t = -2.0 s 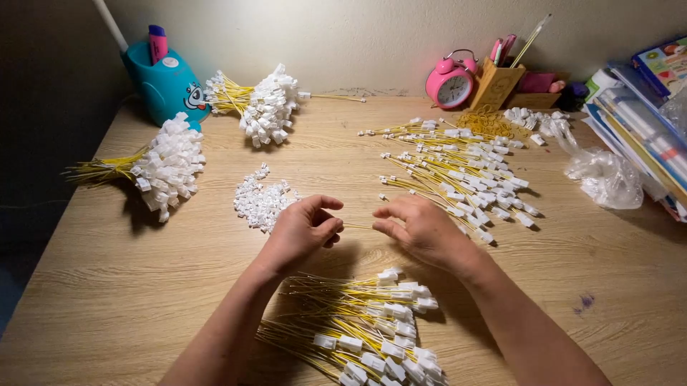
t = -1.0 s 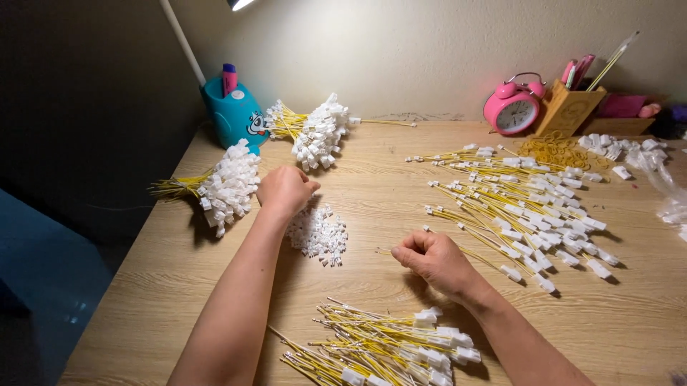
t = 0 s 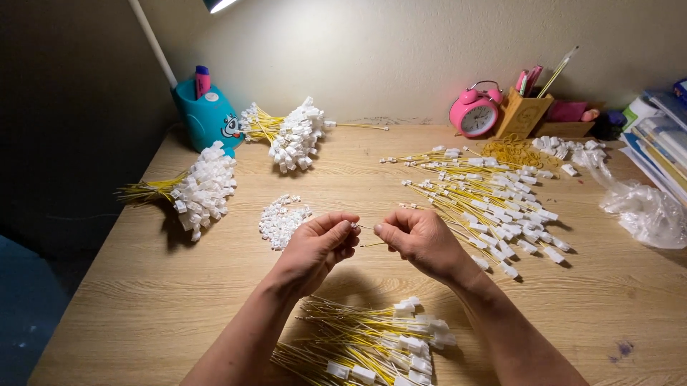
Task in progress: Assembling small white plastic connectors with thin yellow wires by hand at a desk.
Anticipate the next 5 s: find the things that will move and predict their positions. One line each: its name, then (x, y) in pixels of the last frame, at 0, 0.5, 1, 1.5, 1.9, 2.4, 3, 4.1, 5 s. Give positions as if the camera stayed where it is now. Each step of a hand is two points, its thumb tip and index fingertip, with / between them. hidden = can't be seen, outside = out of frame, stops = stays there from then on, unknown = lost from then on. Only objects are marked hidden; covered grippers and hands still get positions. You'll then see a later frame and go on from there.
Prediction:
yellow wire pair with white plug: (372, 236) (375, 249) (378, 254) (375, 254) (381, 250) (379, 255) (375, 256) (366, 243) (367, 231)
small white connector: (354, 225) (358, 234) (362, 241) (361, 239) (357, 235) (361, 240) (363, 241) (353, 231) (357, 233)
left hand: (350, 223)/(358, 218) (354, 233)/(358, 224) (359, 237)/(358, 224) (357, 236)/(356, 220) (353, 232)/(352, 217) (356, 237)/(358, 219) (357, 238)/(358, 219) (346, 227)/(349, 217) (349, 230)/(352, 219)
right hand: (379, 229)/(383, 237) (380, 237)/(380, 241) (381, 240)/(383, 243) (378, 241)/(376, 244) (386, 233)/(386, 235) (378, 241)/(379, 245) (377, 243)/(379, 246) (369, 248)/(370, 251) (376, 229)/(381, 231)

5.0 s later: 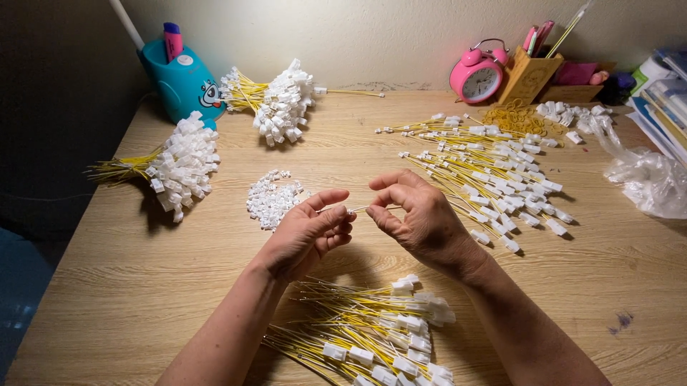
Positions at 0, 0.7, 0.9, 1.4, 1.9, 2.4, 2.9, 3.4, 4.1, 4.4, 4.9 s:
yellow wire pair with white plug: (362, 209) (361, 212) (361, 214) (361, 215) (364, 222) (381, 206) hidden hidden hidden hidden hidden
yellow wire pair with white plug: hidden hidden hidden hidden hidden (366, 290) (366, 290) (364, 292) (384, 219) (366, 208) (365, 203)
small white connector: (351, 211) (350, 213) (351, 215) (352, 216) (356, 223) (372, 205) hidden hidden hidden hidden hidden
left hand: (342, 209)/(345, 197) (342, 210)/(344, 195) (346, 212)/(346, 196) (346, 213)/(345, 195) (355, 219)/(353, 198) (339, 205)/(339, 189) (347, 220)/(355, 204) (362, 230)/(368, 222) (346, 208)/(348, 206) (353, 205)/(354, 210) (341, 198)/(345, 204)
right hand: (371, 208)/(377, 210) (367, 213)/(373, 215) (367, 214)/(378, 217) (368, 215)/(378, 217) (369, 222)/(381, 225) (385, 210)/(391, 209) (399, 270)/(396, 267) (406, 282)/(407, 281) (434, 225)/(433, 221) (417, 218)/(418, 216) (416, 215)/(419, 211)

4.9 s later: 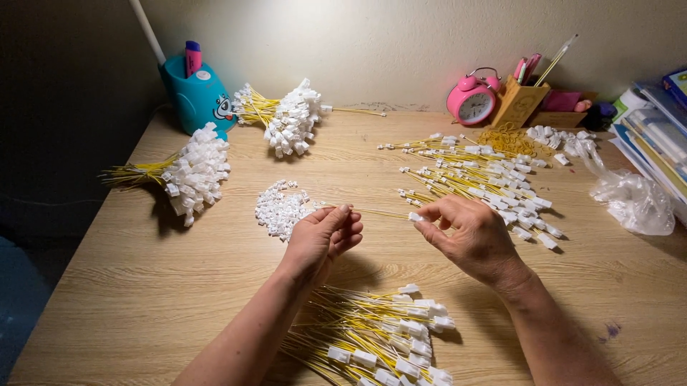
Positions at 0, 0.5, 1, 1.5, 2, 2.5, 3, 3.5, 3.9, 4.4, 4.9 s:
left hand: (347, 206)/(351, 212) (349, 209)/(351, 215) (360, 220)/(360, 218) (311, 196)/(313, 197) (314, 192)/(317, 191) (359, 213)/(355, 207) (362, 212)/(364, 211) (343, 202)/(346, 196) (341, 204)/(345, 199) (346, 207)/(351, 203) (353, 212)/(357, 210)
right hand: (418, 222)/(421, 219) (379, 219)/(379, 213) (368, 202)/(369, 213) (371, 216)/(372, 223) (372, 216)/(371, 216) (371, 218)/(374, 223) (373, 218)/(378, 222) (376, 208)/(377, 218) (369, 210)/(367, 217) (373, 212)/(375, 221) (373, 215)/(376, 223)

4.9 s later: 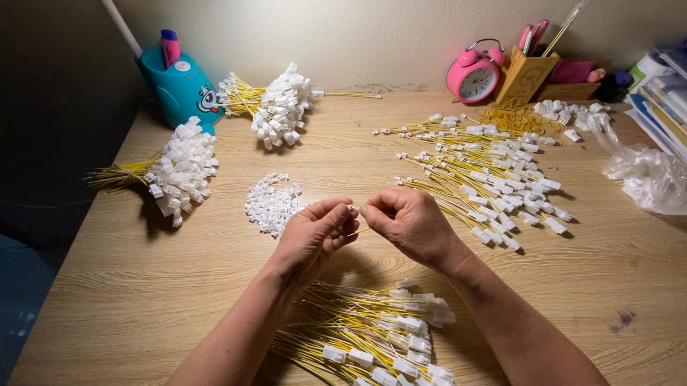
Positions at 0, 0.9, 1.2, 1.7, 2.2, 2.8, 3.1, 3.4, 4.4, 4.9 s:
yellow wire pair with white plug: (361, 214) (359, 203) (361, 205) (361, 205) (362, 204) (362, 205) (362, 205) (359, 207) (371, 214) (382, 236)
left hand: (344, 206)/(349, 203) (338, 202)/(339, 191) (339, 204)/(340, 192) (339, 205)/(340, 192) (341, 207)/(342, 193) (341, 207)/(342, 193) (341, 207)/(341, 193) (342, 206)/(341, 191) (348, 210)/(343, 187) (349, 216)/(348, 190)
right hand: (364, 209)/(367, 218) (366, 205)/(372, 211) (368, 203)/(376, 207) (368, 198)/(377, 208) (369, 196)/(379, 207) (369, 197)/(379, 208) (369, 198)/(378, 209) (367, 204)/(375, 210) (363, 221)/(364, 218) (364, 227)/(365, 228)

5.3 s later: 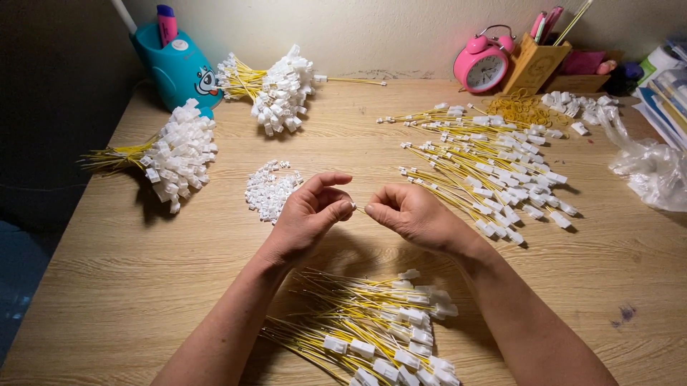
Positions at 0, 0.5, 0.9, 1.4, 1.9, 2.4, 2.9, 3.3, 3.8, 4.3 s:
yellow wire pair with white plug: (364, 209) (373, 209) (375, 194) hidden hidden hidden hidden hidden hidden hidden
yellow wire pair with white plug: hidden hidden (373, 280) (373, 280) (380, 268) (394, 226) (399, 213) (381, 220) (354, 217) (352, 218)
small white connector: (353, 206) (357, 205) (366, 191) hidden hidden hidden hidden hidden hidden hidden
left hand: (351, 204)/(349, 178) (355, 205)/(353, 180) (348, 198)/(347, 174) (317, 188)/(323, 178) (348, 200)/(358, 191) (339, 189)/(381, 218) (350, 217)/(358, 209) (342, 216)/(349, 198) (347, 219)/(355, 193) (333, 207)/(345, 188)
right hand: (370, 210)/(370, 212) (366, 216)/(369, 214) (380, 200)/(377, 195) (411, 248)/(405, 250) (430, 256)/(424, 249) (456, 221)/(449, 213) (459, 213)/(452, 207) (426, 223)/(424, 212) (355, 219)/(351, 218) (358, 218)/(361, 224)

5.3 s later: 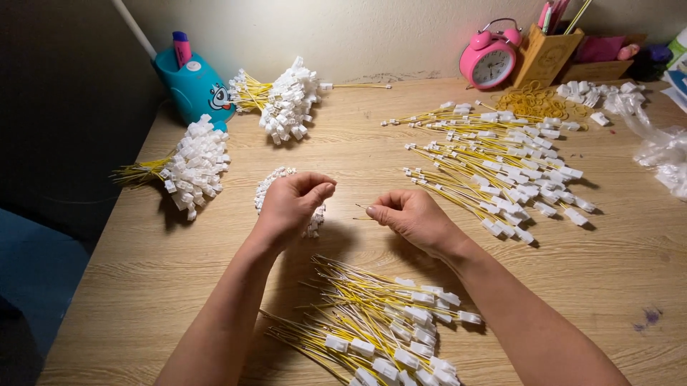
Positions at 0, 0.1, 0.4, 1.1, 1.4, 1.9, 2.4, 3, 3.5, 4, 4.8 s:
yellow wire pair with white plug: (365, 211) (365, 211) (364, 214) (368, 224) (370, 230) (372, 234) (368, 219) (360, 212) stops
small white connector: hidden (338, 193) (348, 208) (357, 214) (359, 220) (364, 225) (359, 216) (352, 208) (355, 211) stops
left hand: (330, 186)/(335, 182) (334, 193)/(339, 187) (343, 208)/(350, 201) (352, 215)/(357, 214) (356, 219)/(360, 216) (361, 223)/(367, 222) (354, 211)/(355, 202) (342, 202)/(343, 197) (347, 207)/(348, 199) stops
right hand: (368, 210)/(373, 212) (369, 210)/(372, 211) (371, 210)/(371, 213) (370, 215)/(377, 226) (372, 221)/(381, 230) (371, 223)/(380, 233) (367, 209)/(367, 216) (360, 217)/(364, 226) (368, 210)/(379, 219) stops

